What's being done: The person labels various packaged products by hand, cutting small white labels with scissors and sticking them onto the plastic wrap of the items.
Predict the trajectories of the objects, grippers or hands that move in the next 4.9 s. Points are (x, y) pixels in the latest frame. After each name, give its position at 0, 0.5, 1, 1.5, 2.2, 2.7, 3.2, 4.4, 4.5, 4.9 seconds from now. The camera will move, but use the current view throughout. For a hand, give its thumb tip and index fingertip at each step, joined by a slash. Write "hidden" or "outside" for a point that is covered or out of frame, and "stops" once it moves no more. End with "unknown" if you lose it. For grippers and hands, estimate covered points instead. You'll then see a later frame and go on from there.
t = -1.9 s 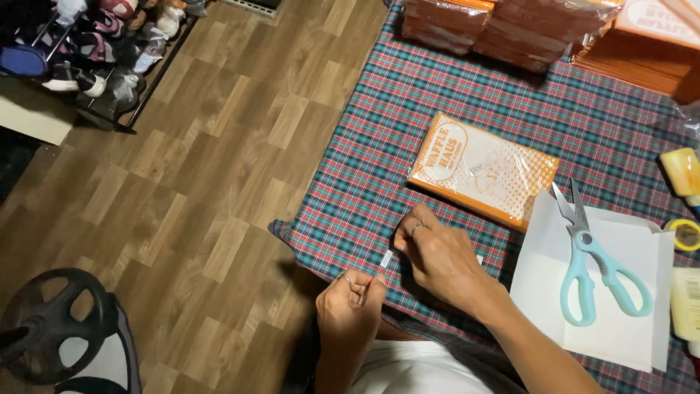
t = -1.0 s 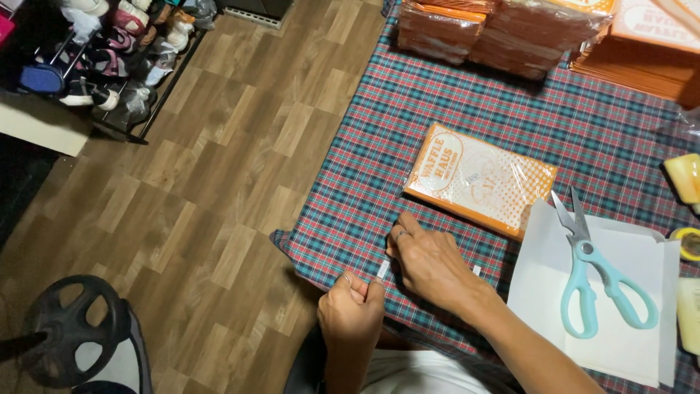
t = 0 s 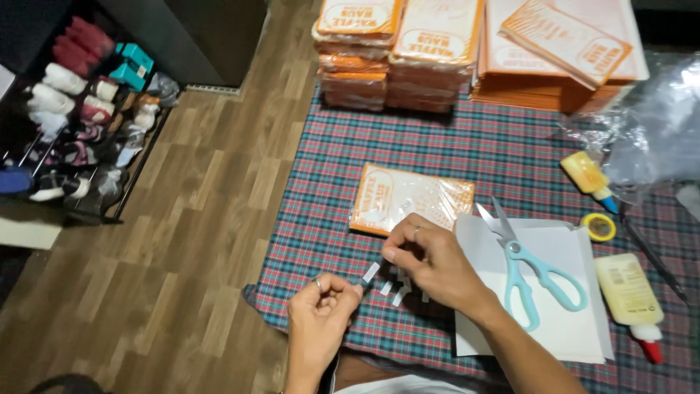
light blue scissors: (523, 263) (523, 263) (523, 263) (523, 263) (523, 263) (523, 263) (523, 263) (552, 271) (526, 269) (465, 280)
small roll of clear tape: hidden (314, 247) (291, 253) (313, 257) hidden hidden hidden hidden hidden hidden
wrapped orange Waffle Haus pack: (440, 22) (440, 22) (478, 50) (424, 191) (430, 200) stops
small white label: (371, 273) (347, 218) (317, 229) (348, 230) (444, 216) (430, 213) (425, 207) hidden hidden hidden
left hand: (358, 287)/(352, 304) (333, 235)/(330, 247) (312, 243)/(307, 252) (338, 245)/(329, 259) (431, 225)/(428, 229) (413, 221)/(413, 225) (408, 212)/(404, 222) (409, 200)/(400, 220) (409, 202)/(398, 221) (409, 205)/(395, 224)
right hand: (384, 248)/(385, 256) (471, 62)/(491, 63) (512, 89)/(527, 99) (479, 169)/(478, 174) (482, 198)/(461, 206) (449, 206)/(444, 207) (441, 191)/(444, 198) (590, 295)/(563, 305) (554, 305)/(529, 296) (484, 293)/(478, 313)

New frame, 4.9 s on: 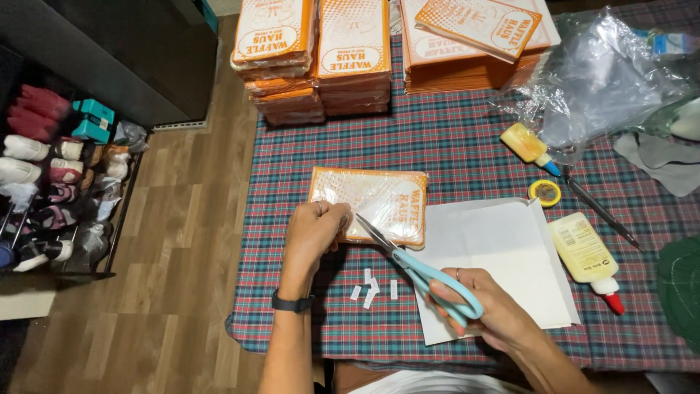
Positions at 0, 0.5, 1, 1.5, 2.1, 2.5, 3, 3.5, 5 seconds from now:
light blue scissors: (421, 271) (407, 264) (493, 229) (490, 238) stops
small roll of clear tape: hidden hidden hidden hidden hidden hidden (324, 323) (314, 351) outside
wrapped orange Waffle Haus pack: (369, 206) (369, 206) (369, 206) (357, 188) (359, 200) (369, 204) stops
left hand: (345, 211)/(330, 233) (345, 205)/(330, 234) (339, 202)/(329, 216) (349, 201)/(328, 205) (326, 238)/(320, 250) (321, 314)/(324, 312) (333, 332)/(331, 315) (325, 348)/(314, 361) outside
right hand: (428, 284)/(429, 303) (414, 277)/(434, 294) (491, 267)/(529, 246) (372, 179)/(388, 154) (390, 175)/(383, 171) (345, 288)/(339, 281) (326, 305)/(333, 307) (333, 323)/(334, 303) (327, 389)/(310, 382)

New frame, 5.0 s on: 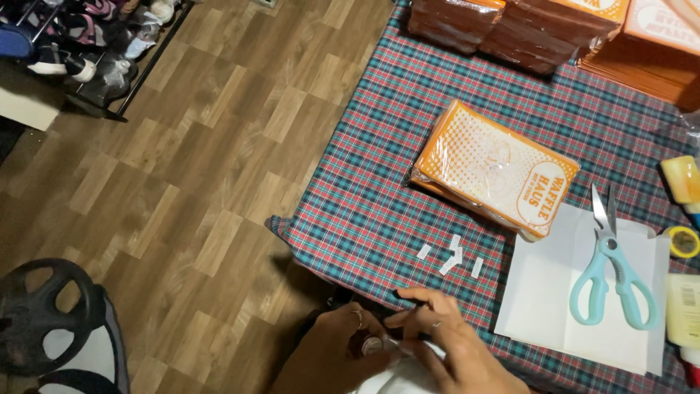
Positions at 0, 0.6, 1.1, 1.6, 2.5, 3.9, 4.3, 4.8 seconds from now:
small roll of clear tape: (372, 346) (376, 316) (385, 309) (380, 291) (388, 288) (475, 192) (428, 176) (454, 204)
wrapped orange Waffle Haus pack: outside outside outside outside outside outside outside (546, 164)
small white label: (424, 251) (406, 251) (402, 259) (402, 261) (405, 259) (524, 162) (478, 146) (509, 181)
left hand: (393, 354)/(378, 344) (394, 319)/(385, 312) (401, 319)/(380, 331) (395, 287)/(390, 291) (403, 281)/(401, 276) (512, 186)/(505, 170) (458, 168)/(463, 157) (486, 202)/(489, 189)
right hand: (407, 343)/(392, 328) (404, 298)/(404, 259) (417, 285)/(422, 288) (415, 244)/(427, 248) (412, 243)/(419, 246) (650, 23)/(656, 38) (628, 39)/(646, 57) (629, 177)/(608, 156)

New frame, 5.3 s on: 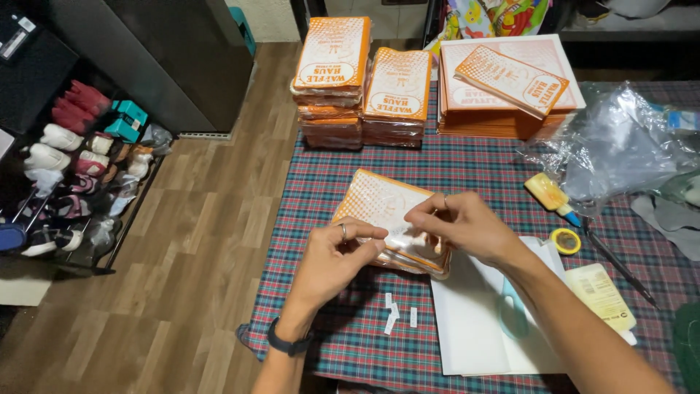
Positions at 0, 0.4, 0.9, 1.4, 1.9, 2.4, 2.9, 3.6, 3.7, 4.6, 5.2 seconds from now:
light blue scissors: (514, 298) (514, 298) (514, 298) (521, 287) (486, 310) (440, 292) (486, 303) (509, 307) stops
small roll of clear tape: hidden hidden hidden hidden hidden hidden hidden (320, 238) (305, 247) (286, 269) (284, 272)
wrapped orange Waffle Haus pack: (394, 219) (394, 219) (394, 219) (394, 219) (394, 219) (394, 219) (394, 219) (394, 219) (405, 224) (477, 198) (469, 178)
left hand: (380, 245)/(388, 232) (389, 231)/(391, 223) (392, 225)/(393, 227) (389, 223)/(388, 240) (391, 217)/(376, 242) (384, 221)/(378, 241) (371, 213)/(374, 224) (347, 233)/(328, 233) (330, 241)/(311, 237) (305, 257)/(297, 262) (302, 258)/(296, 263)
right hand: (407, 218)/(407, 222) (411, 210)/(414, 214) (422, 214)/(436, 194) (517, 335)/(553, 311) (502, 339)/(480, 340) (443, 305)/(440, 325) (486, 322)/(477, 315) (484, 244)/(494, 227) (454, 225)/(469, 219) (532, 187)/(544, 183) (531, 160)/(533, 158)

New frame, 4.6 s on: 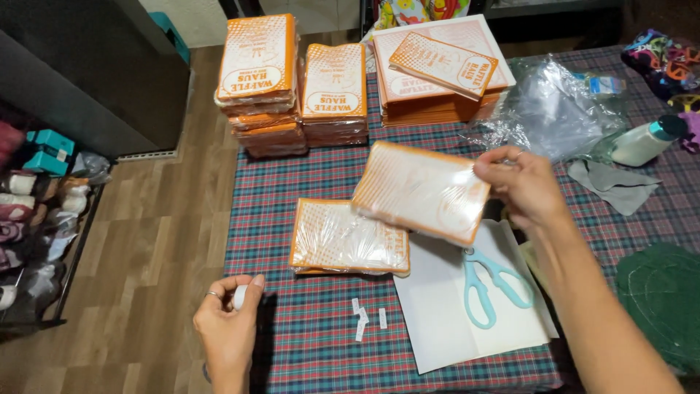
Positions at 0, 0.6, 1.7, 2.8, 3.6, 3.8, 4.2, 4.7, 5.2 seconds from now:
small roll of clear tape: (240, 295) (238, 298) (255, 295) (175, 325) (207, 353) (231, 350) hidden hidden hidden
wrapped orange Waffle Haus pack: (351, 235) (351, 235) (347, 252) (273, 259) stops
wrapped orange Waffle Haus pack: (421, 192) (416, 169) (289, 185) stops
wrapped orange Waffle Haus pack: (335, 80) (335, 80) (335, 80) (335, 80) (414, 220) (424, 258) (418, 235) stops
small white label: (360, 332) (360, 332) (360, 332) (360, 332) (360, 332) (360, 332) (360, 332) (346, 335) (332, 338)
left hand: (259, 278)/(252, 284) (256, 280)/(251, 286) (268, 282)/(258, 280) (181, 303)/(180, 307) (195, 340)/(190, 332) (223, 340)/(217, 329) (289, 348)/(279, 325) (267, 387)/(255, 367) (269, 393)/(258, 372)
right hand: (475, 169)/(486, 164) (471, 142)/(473, 140) (370, 244)/(377, 198) (342, 108)/(368, 122) (465, 215)/(450, 200) (471, 236)/(458, 222) (453, 230)/(445, 221) outside/(310, 363) outside/(314, 353)

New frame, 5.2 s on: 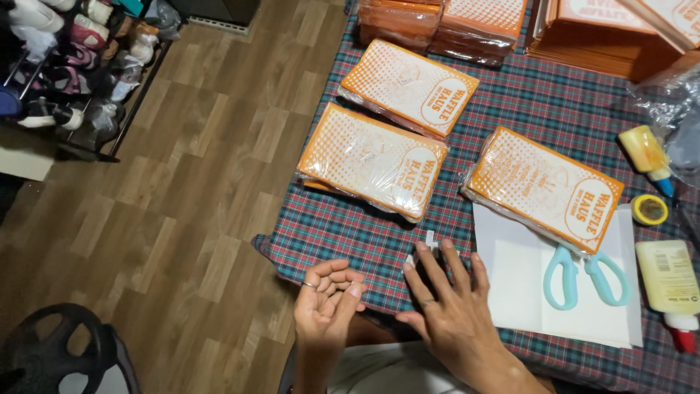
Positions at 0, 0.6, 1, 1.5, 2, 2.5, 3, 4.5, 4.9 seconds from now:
small roll of clear tape: hidden hidden (373, 299) (375, 301) (375, 297) (357, 294) (359, 295) hidden hidden
small white label: (409, 262) (381, 263) (381, 263) (381, 263) (381, 263) (381, 263) (378, 268) (545, 175) (552, 173)
left hand: (356, 287)/(346, 264) (366, 291)/(357, 267) (379, 300)/(371, 271) (380, 306)/(373, 279) (384, 302)/(374, 304) (369, 282)/(359, 313) (367, 282)/(363, 302) (542, 173)/(529, 189) (542, 171)/(527, 188)
right hand: (396, 316)/(407, 267) (406, 270)/(393, 252) (383, 285)/(380, 279) (383, 295)/(382, 290) (391, 269)/(393, 273) (385, 252)/(391, 257) (384, 254)/(389, 260) (572, 168)/(576, 164) (578, 165)/(592, 161)

